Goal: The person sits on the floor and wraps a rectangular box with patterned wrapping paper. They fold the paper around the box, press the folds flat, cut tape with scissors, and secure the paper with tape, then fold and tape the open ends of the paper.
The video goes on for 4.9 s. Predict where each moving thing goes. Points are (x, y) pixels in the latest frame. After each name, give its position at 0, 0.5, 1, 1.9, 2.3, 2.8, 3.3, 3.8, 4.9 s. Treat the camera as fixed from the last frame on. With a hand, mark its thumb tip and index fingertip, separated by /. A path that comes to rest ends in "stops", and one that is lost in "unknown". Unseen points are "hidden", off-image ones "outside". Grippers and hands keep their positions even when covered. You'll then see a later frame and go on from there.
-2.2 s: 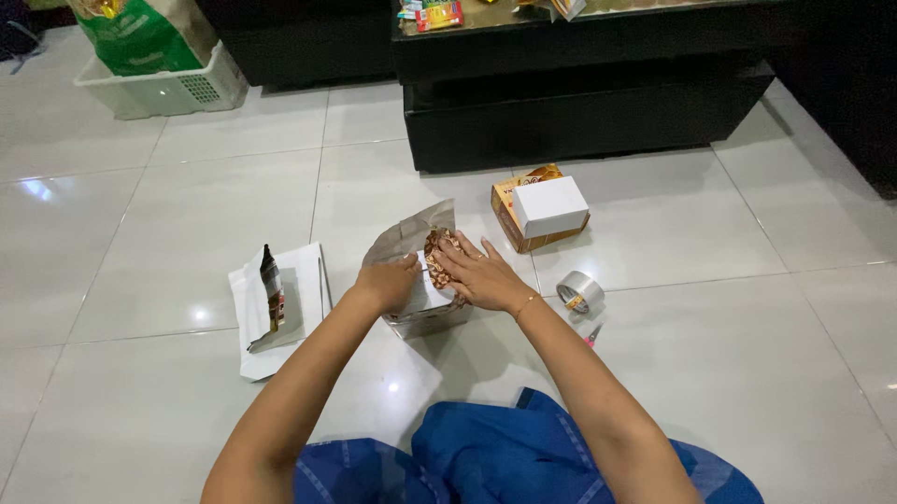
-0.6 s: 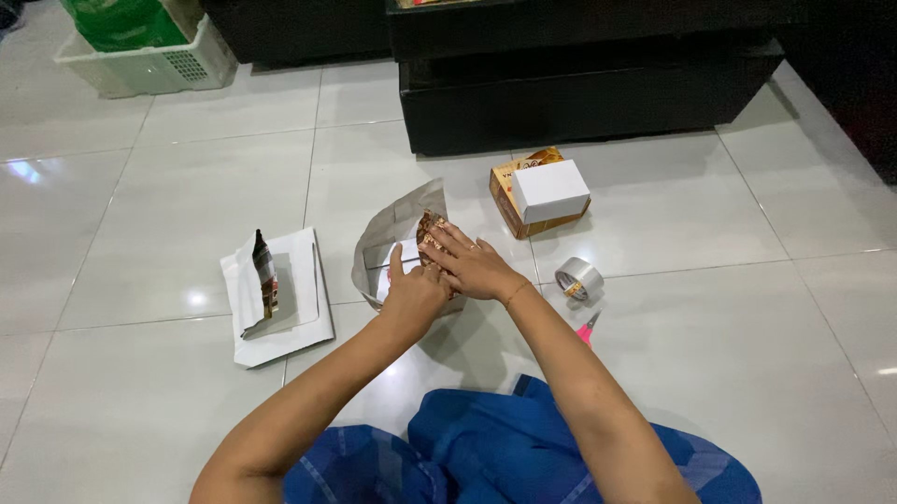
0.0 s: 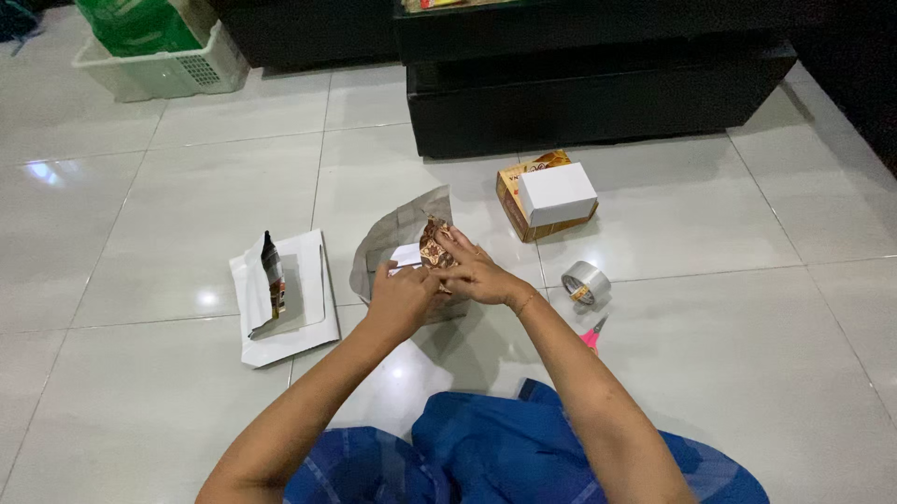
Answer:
brown patterned wrapping paper: (412, 255) (421, 264) (422, 263) (422, 268) (423, 267) (424, 268) (424, 271) (425, 273) (430, 277)
left hand: (444, 298)/(434, 286) (421, 259)/(433, 236) (410, 220)/(414, 218) (435, 229)/(443, 227) (425, 235)/(419, 240) (434, 245)/(413, 175) (432, 227)/(435, 223) (425, 241)/(425, 236) (439, 241)/(426, 233)
right hand: (444, 293)/(427, 277) (455, 315)/(427, 282) (457, 307)/(429, 271) (458, 305)/(427, 266) (455, 309)/(426, 264) (459, 306)/(426, 265) (458, 303)/(427, 263) (456, 307)/(425, 265) (452, 235)/(447, 231)

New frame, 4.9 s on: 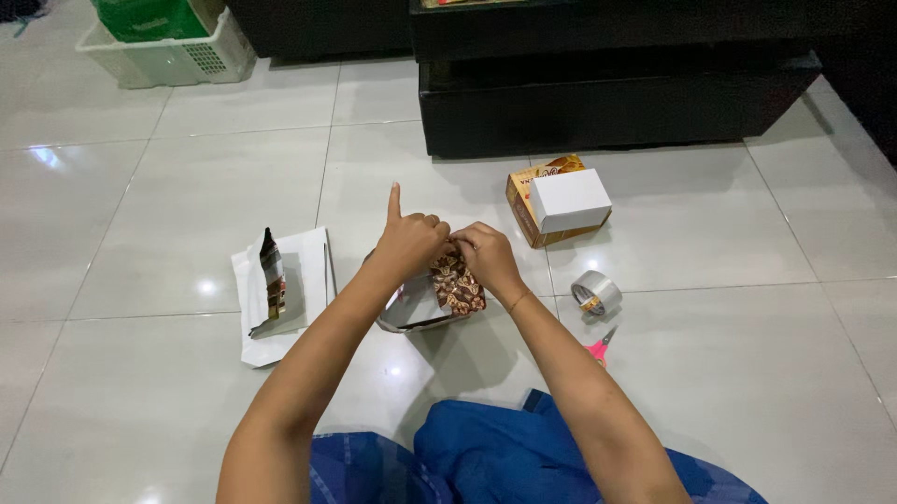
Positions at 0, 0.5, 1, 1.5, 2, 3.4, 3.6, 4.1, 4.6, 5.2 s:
brown patterned wrapping paper: (436, 283) (435, 284) (432, 281) (423, 275) (422, 265) (427, 264) (427, 266) stops
left hand: (446, 246)/(433, 238) (427, 231)/(426, 239) (424, 225)/(420, 234) (339, 253)/(338, 220) (421, 320)/(367, 260) (412, 315)/(393, 258) (410, 309)/(394, 261) (389, 249)/(373, 220) (405, 236)/(402, 217) (419, 238)/(412, 204)
right hand: (460, 240)/(454, 236) (458, 241)/(453, 241) (452, 272)/(453, 250) (445, 265)/(437, 250) (439, 267)/(436, 245) (407, 268)/(378, 252) (407, 269)/(388, 258) (420, 281)/(401, 272) (423, 286)/(400, 278) (424, 286)/(397, 282)

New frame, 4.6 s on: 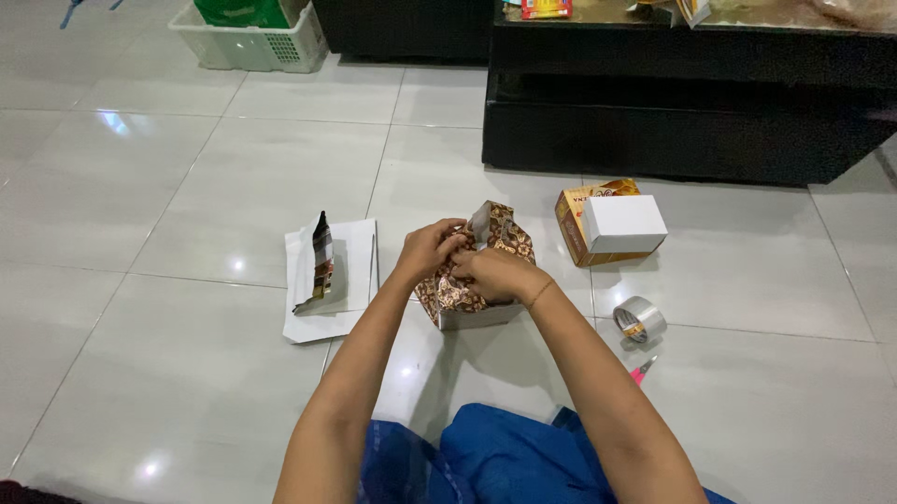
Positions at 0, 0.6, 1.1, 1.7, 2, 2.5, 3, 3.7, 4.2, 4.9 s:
left hand: (464, 238)/(463, 219) (479, 241)/(476, 208) (472, 213)/(463, 222) (479, 232)/(463, 225) (460, 221)/(460, 208) (472, 213)/(477, 198) (459, 255)/(463, 247) stops
right hand: (477, 289)/(455, 278) (478, 289)/(451, 281) (473, 296)/(452, 281) (478, 292)/(446, 283) (481, 291)/(455, 290) (478, 293)/(447, 285) (475, 294)/(447, 285) (469, 288)/(451, 277) (471, 242)/(459, 234) (474, 235)/(460, 227)

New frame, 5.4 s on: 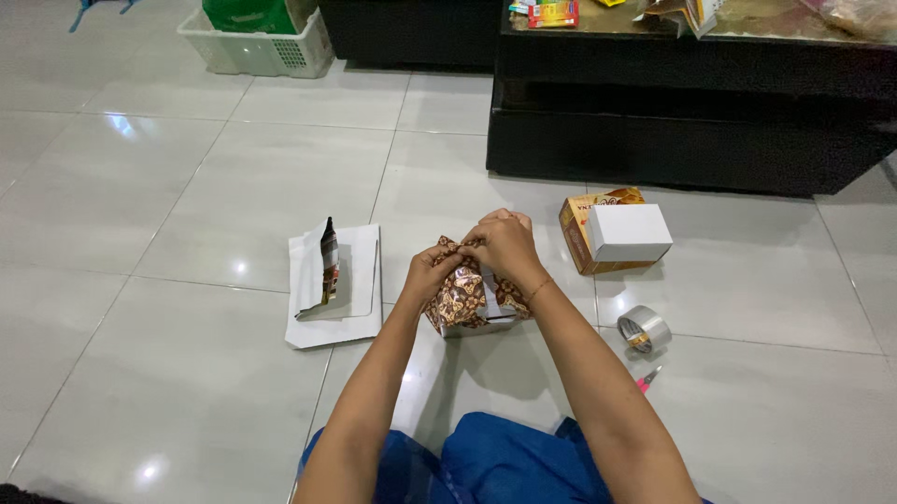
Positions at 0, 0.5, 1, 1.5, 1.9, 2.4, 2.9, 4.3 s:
left hand: (459, 256)/(463, 254) (460, 260)/(462, 256) (449, 257)/(435, 246) (459, 312)/(469, 296) (456, 308)/(469, 303) (462, 306)/(468, 296) (467, 311)/(465, 297) (468, 304)/(461, 294)
right hand: (462, 252)/(465, 245) (473, 290)/(462, 288) (474, 290)/(461, 284) (470, 280)/(462, 281) (475, 261)/(463, 275) (482, 310)/(493, 301) (484, 312)/(484, 305) (512, 300)/(516, 285)

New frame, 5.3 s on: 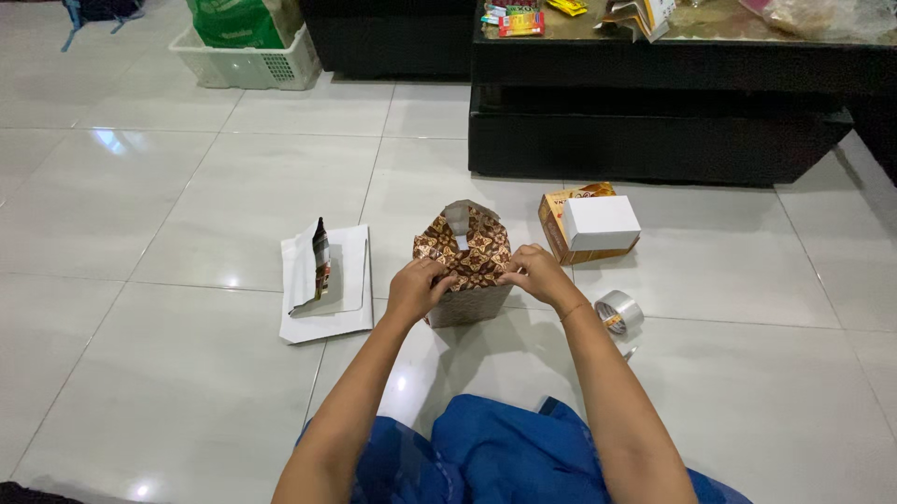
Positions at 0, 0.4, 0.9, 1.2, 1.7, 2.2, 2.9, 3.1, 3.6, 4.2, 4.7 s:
left hand: (455, 280)/(443, 275) (454, 277)/(441, 273) (450, 272)/(440, 245) (452, 270)/(435, 243) (456, 267)/(446, 261) (445, 264)/(447, 255) (449, 265)/(463, 249) (457, 265)/(450, 245) (445, 264)/(421, 233) (464, 296)/(448, 246) (462, 290)/(455, 260)
right hand: (500, 283)/(510, 279) (495, 279)/(501, 268) (490, 272)/(500, 271) (488, 267)/(505, 271) (485, 275)/(481, 268) (472, 278)/(469, 265) (497, 267)/(494, 251) (498, 260)/(524, 235) (469, 298)/(509, 238) (475, 302)/(493, 239) (484, 299)/(485, 270)

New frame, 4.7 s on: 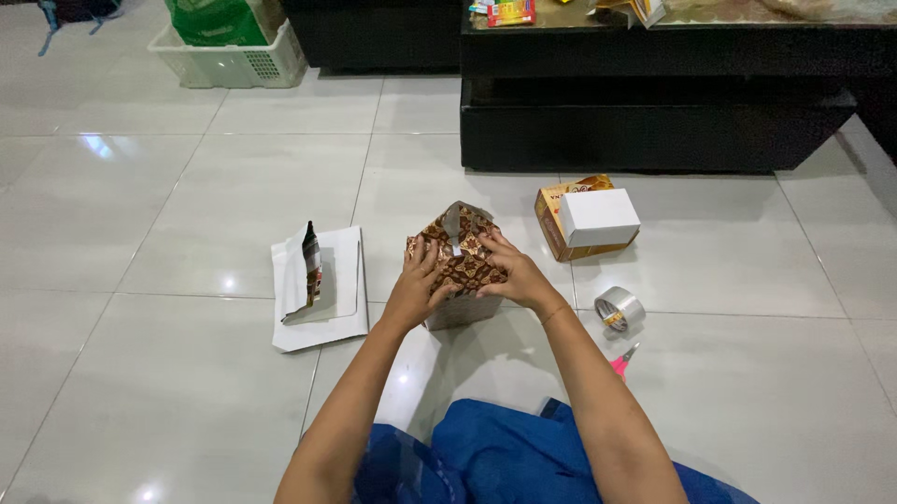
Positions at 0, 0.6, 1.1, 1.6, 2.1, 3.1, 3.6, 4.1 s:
left hand: (455, 289)/(447, 259) (458, 301)/(447, 288) (469, 293)/(464, 287) (472, 287)/(469, 281) (469, 290)/(460, 269) (434, 296)/(435, 291) (442, 289)/(435, 282) (442, 277)/(435, 279)
right hand: (478, 299)/(478, 268) (481, 292)/(479, 282) (482, 293)/(492, 283) (483, 292)/(500, 286) (479, 291)/(476, 282) (477, 290)/(475, 281) (475, 284)/(474, 281) (474, 274)/(480, 271)

